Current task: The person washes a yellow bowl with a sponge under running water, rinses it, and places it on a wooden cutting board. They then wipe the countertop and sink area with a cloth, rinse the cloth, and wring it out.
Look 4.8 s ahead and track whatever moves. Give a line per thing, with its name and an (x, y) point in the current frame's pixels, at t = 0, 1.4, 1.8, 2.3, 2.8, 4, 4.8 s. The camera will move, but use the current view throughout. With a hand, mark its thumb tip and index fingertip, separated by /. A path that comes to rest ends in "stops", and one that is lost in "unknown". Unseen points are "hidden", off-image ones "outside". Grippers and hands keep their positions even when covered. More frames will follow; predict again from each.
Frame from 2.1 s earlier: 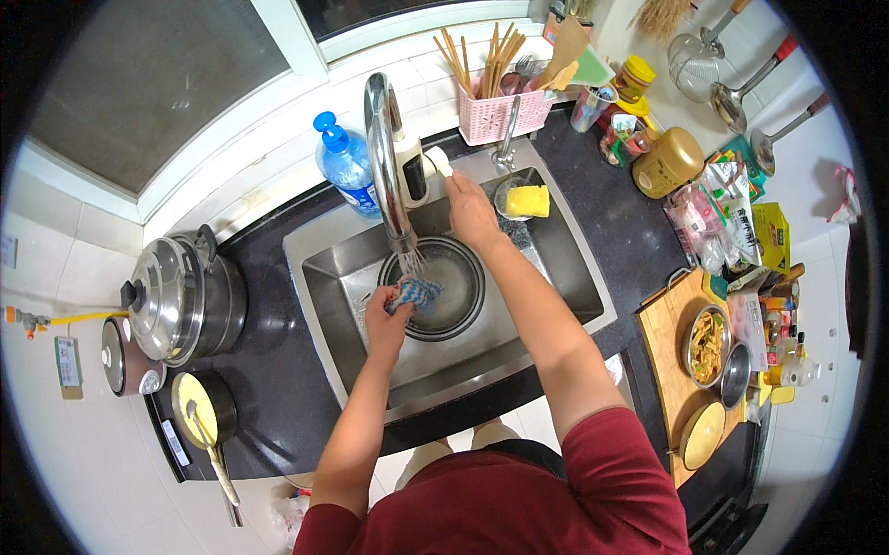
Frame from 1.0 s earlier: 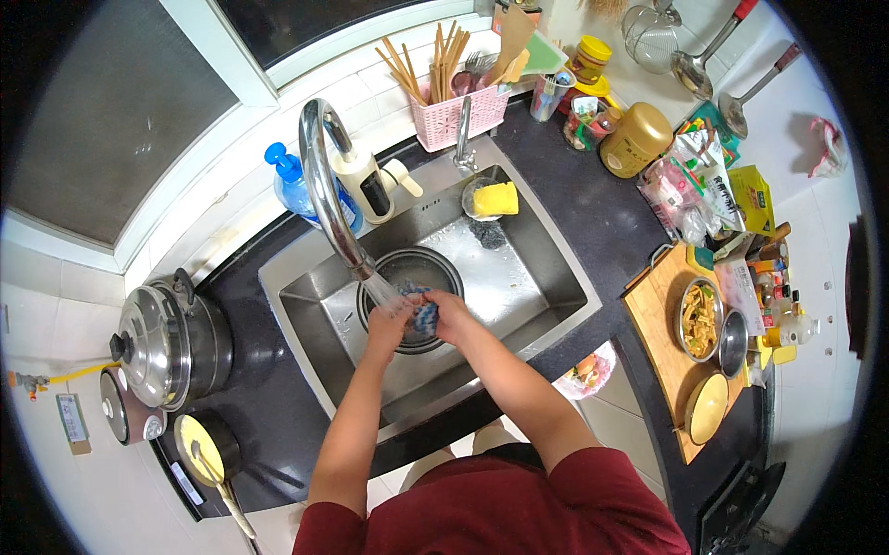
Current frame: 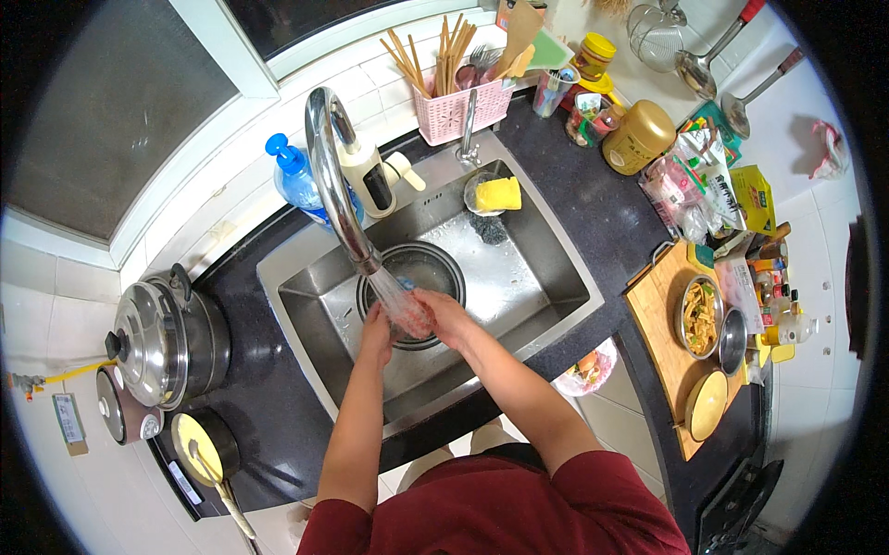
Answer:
pink and blue dishcloth: (408, 314) (415, 317) (425, 302) (403, 322) (402, 310) (402, 311) (380, 321)
left hand: (388, 306)/(392, 300) (409, 310)/(402, 308) (439, 317)/(435, 314) (401, 300)/(402, 304) (385, 289)/(392, 293) (385, 294)/(390, 294) (348, 316)/(369, 302)
right hand: (420, 290)/(404, 296) (411, 293)/(402, 299) (424, 287)/(409, 298) (408, 295)/(398, 302) (434, 276)/(419, 287) (426, 232)/(437, 211) (424, 232)/(421, 225)

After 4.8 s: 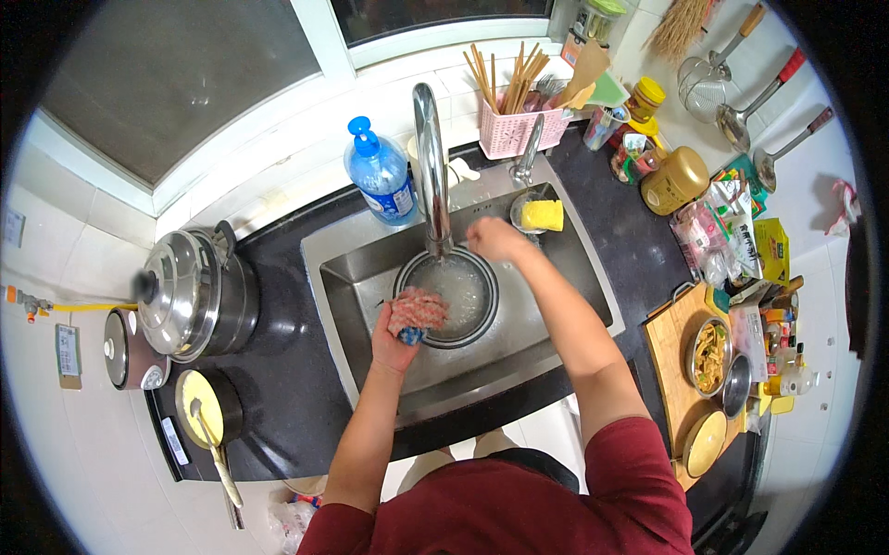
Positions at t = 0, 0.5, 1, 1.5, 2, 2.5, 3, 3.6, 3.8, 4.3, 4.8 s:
pink and blue dishcloth: (415, 314) (405, 323) (407, 314) (403, 309) (410, 303) (434, 312) (437, 325) (441, 322) (449, 319) (430, 323) (451, 319)
left hand: (386, 303)/(409, 294) (377, 315)/(393, 304) (380, 305)/(399, 294) (377, 301)/(395, 288) (395, 285)/(417, 275) (420, 291)/(428, 287) (437, 293)/(441, 286) (428, 286)/(433, 279) (440, 294)/(442, 284) (430, 291)/(431, 277) (421, 296)/(422, 285)
right hand: (470, 237)/(467, 231) (373, 126)/(383, 117) (354, 127)/(358, 133) (359, 125)/(368, 141) (401, 286)/(410, 274) (443, 268)/(429, 280) (444, 297)/(429, 300) (451, 288)/(432, 293) (451, 287)/(436, 290) (443, 295)/(429, 296) (457, 289)/(437, 289)

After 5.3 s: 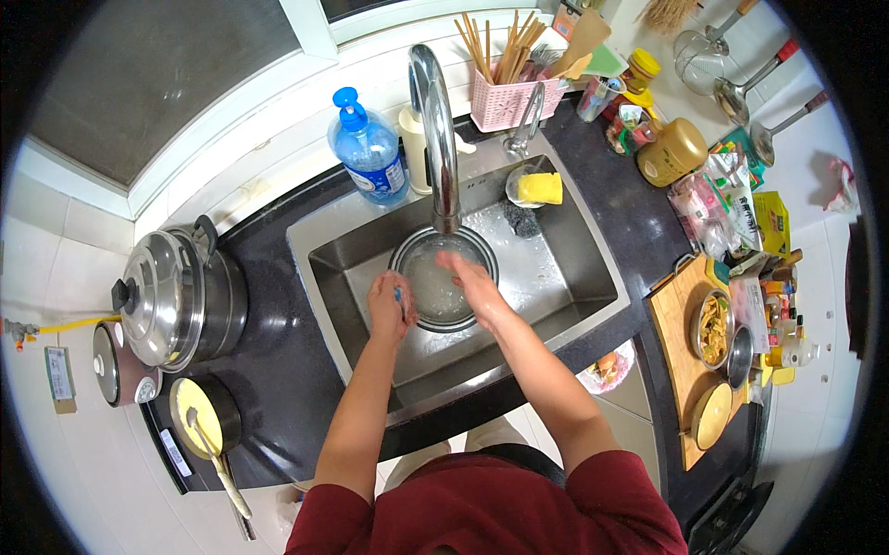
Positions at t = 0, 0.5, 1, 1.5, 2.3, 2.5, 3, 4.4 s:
pink and blue dishcloth: (399, 297) (406, 307) (412, 313) (415, 305) (404, 289) (403, 301) (421, 292) (445, 305)
left hand: (390, 272)/(401, 282) (409, 302)/(410, 286) (409, 309)/(407, 294) (412, 301)/(413, 286) (400, 267)/(414, 252) (400, 275)/(414, 264) (399, 271)/(404, 266) (415, 277)/(420, 269)
right hand: (456, 256)/(441, 253) (426, 194)/(417, 189) (340, 96)/(335, 98) (338, 100)/(338, 104) (391, 269)/(396, 248) (398, 283)/(405, 271) (441, 264)/(429, 258) (437, 273)/(419, 278)

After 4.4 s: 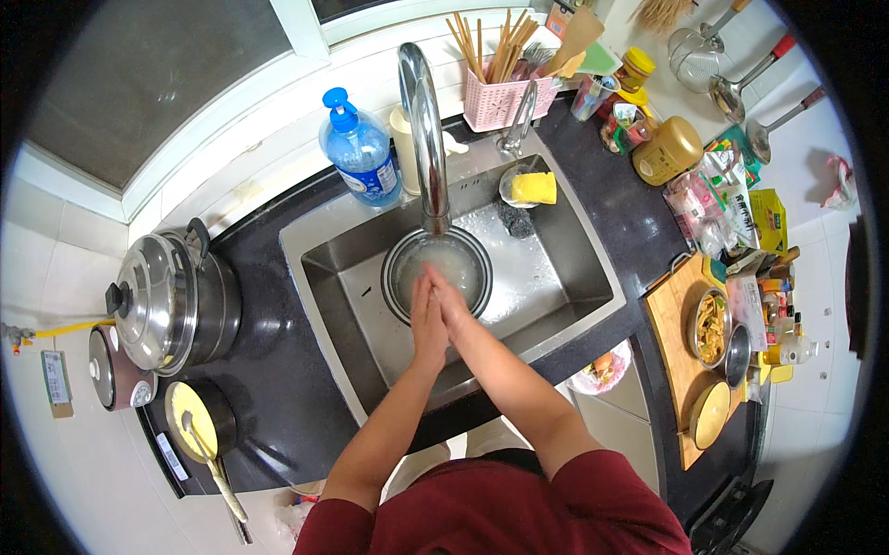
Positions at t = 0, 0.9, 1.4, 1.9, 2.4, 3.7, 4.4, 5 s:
pink and blue dishcloth: (438, 308) (403, 327) (401, 334) (401, 342) (413, 343) (405, 320) (410, 343) (410, 338)
left hand: (407, 280)/(411, 271) (397, 301)/(402, 287) (388, 299)/(397, 296) (415, 352)/(412, 346) (424, 351)/(408, 342) (379, 302)/(382, 306) (393, 306)/(390, 311) (405, 308)/(398, 309)
right hand: (429, 276)/(411, 281) (404, 304)/(391, 303) (397, 306)/(385, 299) (392, 302)/(383, 307) (414, 300)/(407, 310) (425, 293)/(414, 308) (409, 320)/(397, 322) (409, 318)/(403, 317)

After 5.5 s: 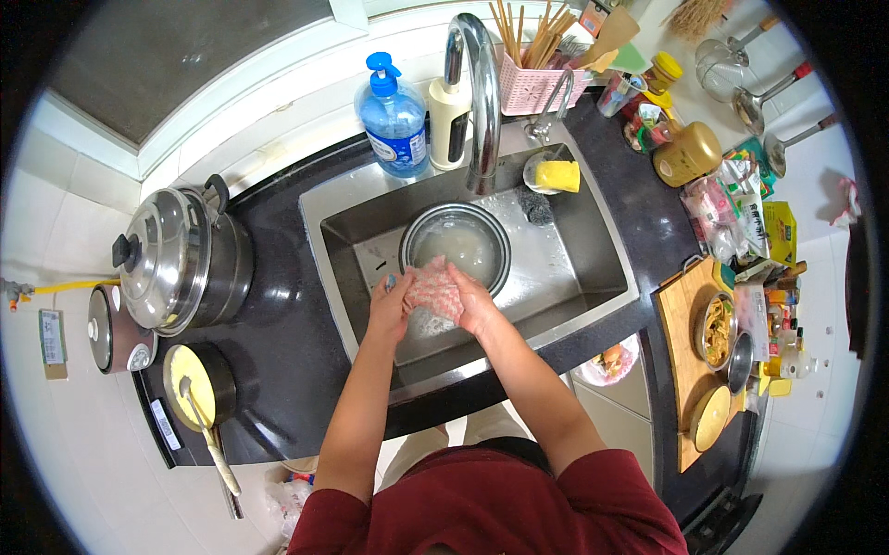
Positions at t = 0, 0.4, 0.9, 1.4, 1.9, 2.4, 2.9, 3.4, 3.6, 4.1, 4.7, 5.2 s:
pink and blue dishcloth: (431, 290) (429, 312) (424, 292) (447, 310) (431, 319) (434, 300) (407, 297) (441, 314) (443, 304) (436, 298) (439, 306) (433, 303)
left hand: (407, 275)/(414, 276) (430, 281)/(424, 287) (429, 284)/(425, 285) (447, 300)/(436, 277) (426, 288)/(427, 277) (396, 293)/(403, 298) (398, 293)/(390, 288) (415, 311)/(409, 302) (400, 298)/(399, 294) (406, 290)/(418, 290) (430, 290)/(433, 300) (406, 279)/(417, 290)
right hand: (450, 263)/(432, 268) (432, 283)/(422, 296) (446, 272)/(426, 279) (445, 280)/(429, 283) (425, 291)/(415, 295) (470, 263)/(456, 266) (461, 310)/(462, 278) (461, 310)/(451, 298) (470, 297)/(462, 285) (467, 279)/(459, 275) (441, 282)/(432, 291) (445, 277)/(435, 279)

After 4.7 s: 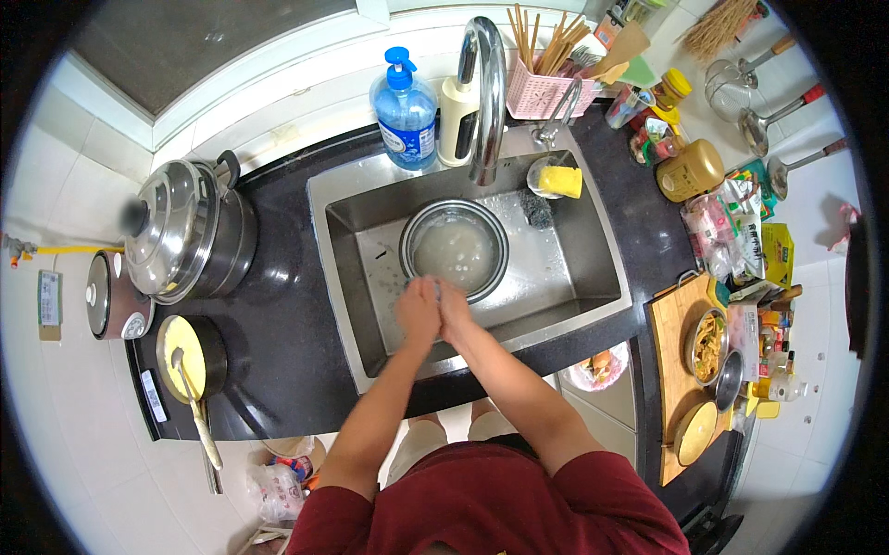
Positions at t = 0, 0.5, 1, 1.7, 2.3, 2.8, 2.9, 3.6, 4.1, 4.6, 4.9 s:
pink and blue dishcloth: (435, 297) (428, 293) (434, 308) (431, 311) (422, 306) (415, 322) (414, 317) (414, 300) (422, 290) (437, 288) (442, 289)
left hand: (427, 280)/(429, 291) (404, 268)/(414, 280) (437, 290)/(423, 283) (435, 324)/(422, 298) (429, 320)/(421, 298) (434, 342)/(436, 329) (439, 327)/(441, 310) (412, 298)/(409, 285) (414, 296)/(407, 277) (419, 286)/(424, 276) (417, 280)/(427, 274)
right hand: (438, 274)/(428, 282) (443, 269)/(433, 270) (439, 262)/(429, 264) (434, 271)/(424, 285) (432, 267)/(419, 280) (425, 320)/(412, 305) (425, 312)/(417, 301) (413, 314)/(415, 303) (421, 299)/(418, 298) (445, 295)/(438, 281) (451, 290)/(445, 274)

